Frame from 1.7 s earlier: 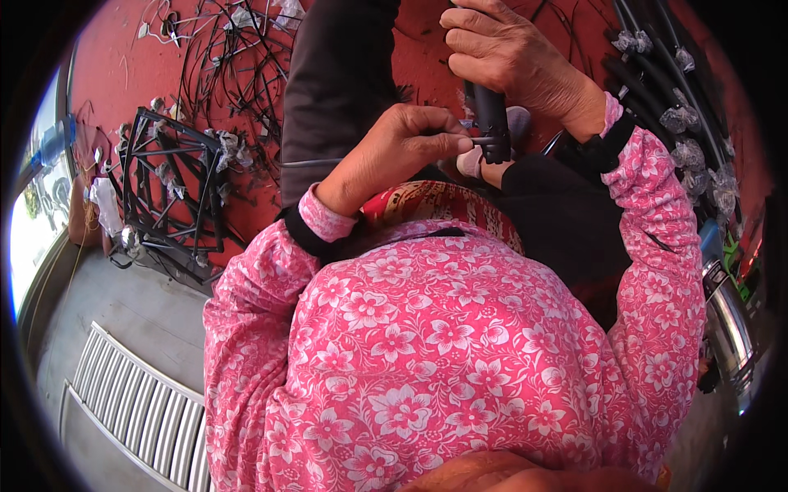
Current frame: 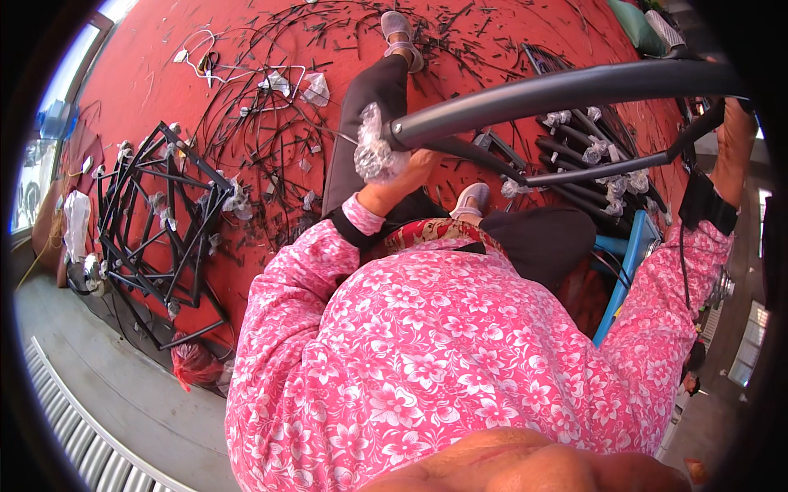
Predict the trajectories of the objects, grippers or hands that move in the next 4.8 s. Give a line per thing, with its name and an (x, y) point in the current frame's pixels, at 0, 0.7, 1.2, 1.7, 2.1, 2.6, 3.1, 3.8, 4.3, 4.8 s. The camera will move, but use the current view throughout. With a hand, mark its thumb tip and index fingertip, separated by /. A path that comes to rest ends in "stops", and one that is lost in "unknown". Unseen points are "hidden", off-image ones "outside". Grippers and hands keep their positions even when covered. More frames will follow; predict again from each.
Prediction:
black curved metal tube frame: (579, 86) (542, 30) (549, 33) (535, 53) (515, 101) (541, 184) (547, 192) (551, 194) stops
thin dark plastic rattan strip: hidden (341, 145) (342, 148) (355, 153) (414, 171) (476, 203) (487, 183) (470, 131) (456, 127) (419, 125)
left hand: (442, 142)/(454, 126) (404, 97)/(408, 107) (400, 98)/(417, 101) (448, 111)/(445, 123) (487, 148)/(477, 155) (466, 183)/(451, 203) (512, 166)/(488, 170) (444, 185)/(441, 157) (453, 193)/(444, 166) (452, 200)/(454, 171)

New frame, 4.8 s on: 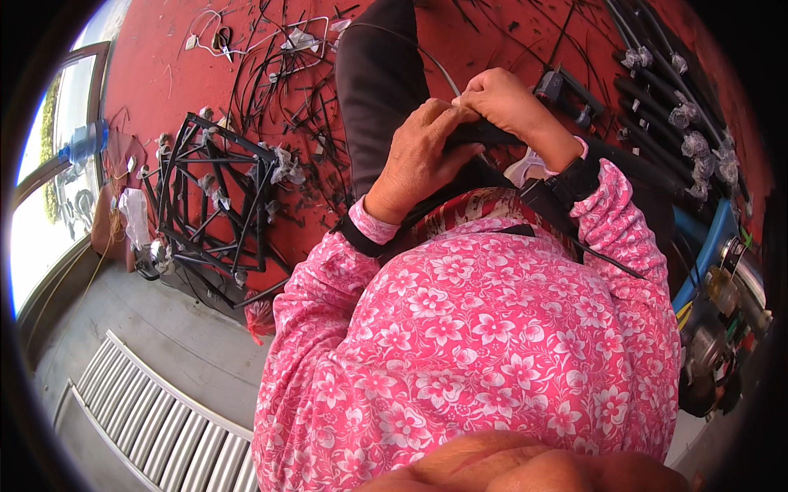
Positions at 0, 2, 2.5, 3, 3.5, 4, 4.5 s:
black curved metal tube frame: (597, 150) (573, 140) (565, 147) (571, 155) (590, 141) (551, 56) (588, 57)
thin dark plastic rattan strip: (437, 64) hidden (500, 48) (553, 105) (524, 87) (520, 11) (500, 30)
left hand: (477, 149)/(475, 116) (494, 136)/(479, 120) (497, 144)/(478, 131) (470, 138)/(459, 135) (459, 136)/(448, 136) (471, 81)/(461, 83) (486, 107)/(475, 105)

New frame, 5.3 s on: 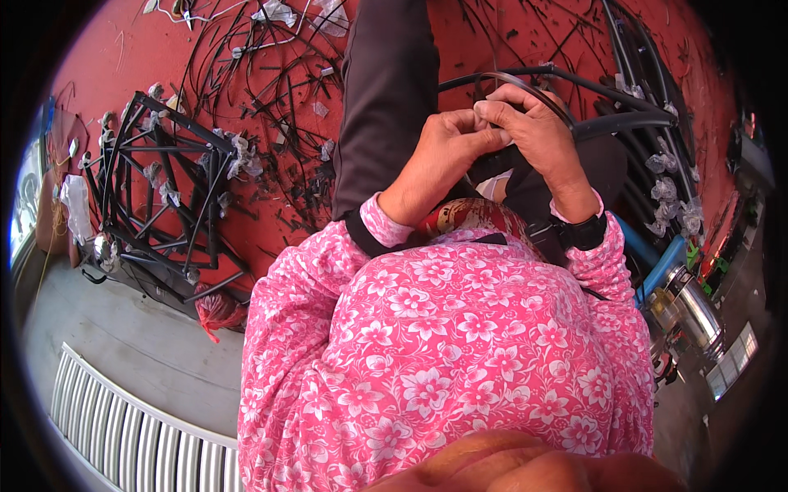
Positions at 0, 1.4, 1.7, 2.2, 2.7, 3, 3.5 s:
black curved metal tube frame: (589, 127) (577, 133) (576, 133) (580, 131) (587, 131) (625, 133) (599, 127)
thin dark plastic rattan strip: (517, 82) (523, 79) (532, 85) (540, 86) (522, 178) (524, 135) (492, 116)
left hand: (502, 140)/(503, 137) (483, 121)/(481, 112) (484, 142)/(457, 85) (510, 166)/(510, 128) (509, 179)/(512, 134) (512, 174)/(512, 132) (507, 131)/(499, 114)
right hand: (482, 104)/(481, 112) (495, 142)/(486, 137) (496, 142)/(482, 137) (483, 144)/(476, 132) (528, 189)/(531, 189) (534, 118)/(541, 121) (476, 83)/(494, 90)

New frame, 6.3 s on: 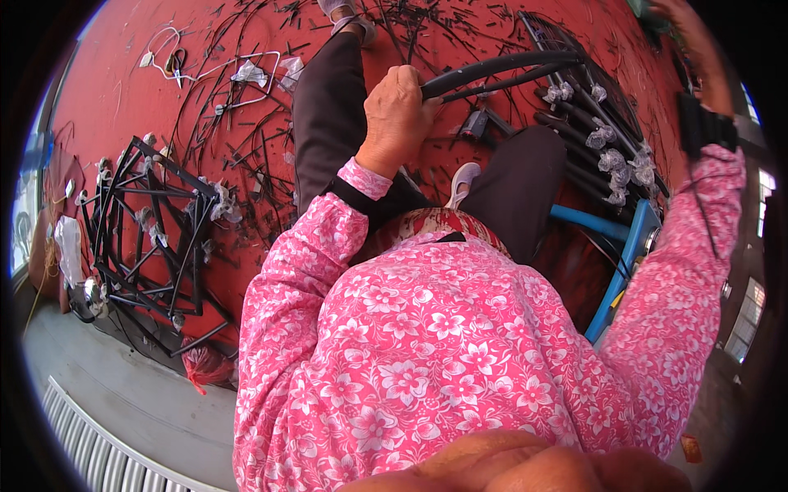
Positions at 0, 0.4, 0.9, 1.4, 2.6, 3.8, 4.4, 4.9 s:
black curved metal tube frame: (492, 66) (508, 67) (501, 69) (505, 73) (529, 46) outside outside (500, 64)
thin dark plastic rattan strip: hidden (418, 62) (406, 63) (434, 113) (466, 4) (468, 4) (461, 45) (400, 65)
left hand: (435, 99)/(418, 82) (443, 107)/(409, 76) (424, 113)/(407, 80) (417, 120)/(430, 107) (352, 42)/(361, 36) (360, 67)/(362, 68) (511, 62)/(515, 78) (395, 34)/(428, 47)

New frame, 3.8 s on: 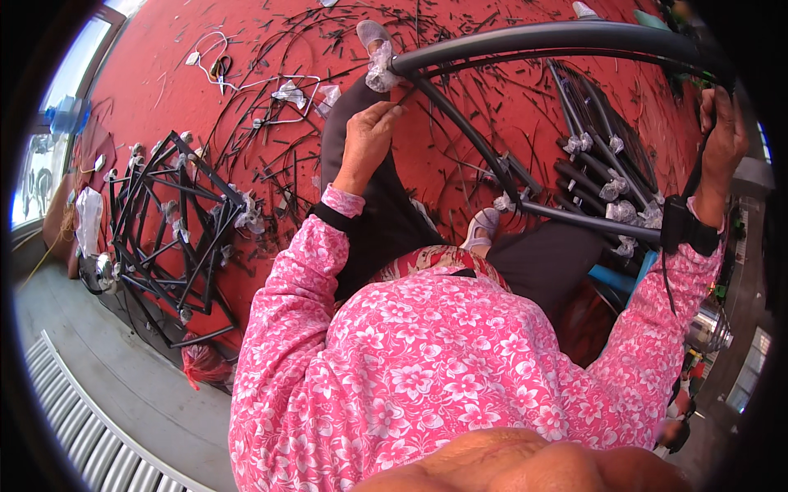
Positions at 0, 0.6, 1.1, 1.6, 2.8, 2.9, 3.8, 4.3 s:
black curved metal tube frame: (566, 36) (486, 33) (528, 122) (533, 137) (476, 98) (475, 100) (500, 136) (473, 139)
thin dark plastic rattan strip: (505, 59) (494, 104) (438, 123) (466, 121) (328, 109) (329, 110) (392, 150) (352, 132)
left hand: (398, 109)/(400, 110) (537, 126)/(539, 140) (437, 93)/(465, 107) (476, 74)/(499, 91) (278, 98)/(298, 120) (279, 102)/(299, 124) (396, 165)/(412, 170) (315, 163)/(315, 166)
right hand: (716, 90)/(703, 88) (551, 28)/outside (437, 129)/(423, 108) (438, 126)/(436, 119) (349, 152)/(355, 149) (349, 155)/(354, 152) (356, 150)/(371, 148) (372, 132)/(385, 140)

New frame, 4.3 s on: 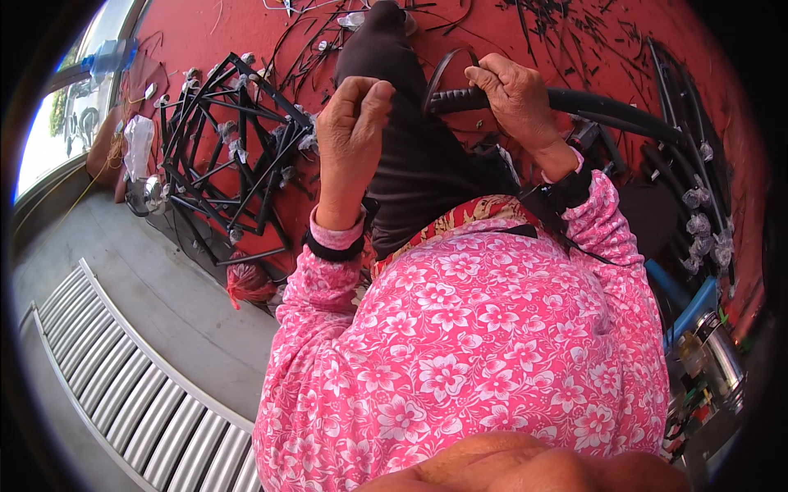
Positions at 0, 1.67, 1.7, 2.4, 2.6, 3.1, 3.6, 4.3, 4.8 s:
black curved metal tube frame: (579, 102) (601, 99) (601, 99) (596, 100) (606, 111) (595, 98) (593, 106) (590, 108) (590, 114)
thin dark plastic rattan strip: (443, 64) (424, 58) (426, 56) (532, 97) (563, 115) (681, 192) (626, 154) (563, 123) (502, 120)
left hand: (399, 91)/(397, 95) (454, 104)/(450, 79) (452, 102)/(449, 78) (473, 104)/(470, 88) (491, 108)/(485, 84) (486, 101)/(487, 76) (494, 110)/(492, 85) (498, 116)/(490, 91) (497, 123)/(493, 90)
right hand: (467, 68)/(480, 78) (444, 57)/(449, 55) (443, 54)/(450, 55) (476, 53)/(462, 49) (562, 68)/(520, 63) (701, 256)/(707, 232) unknown

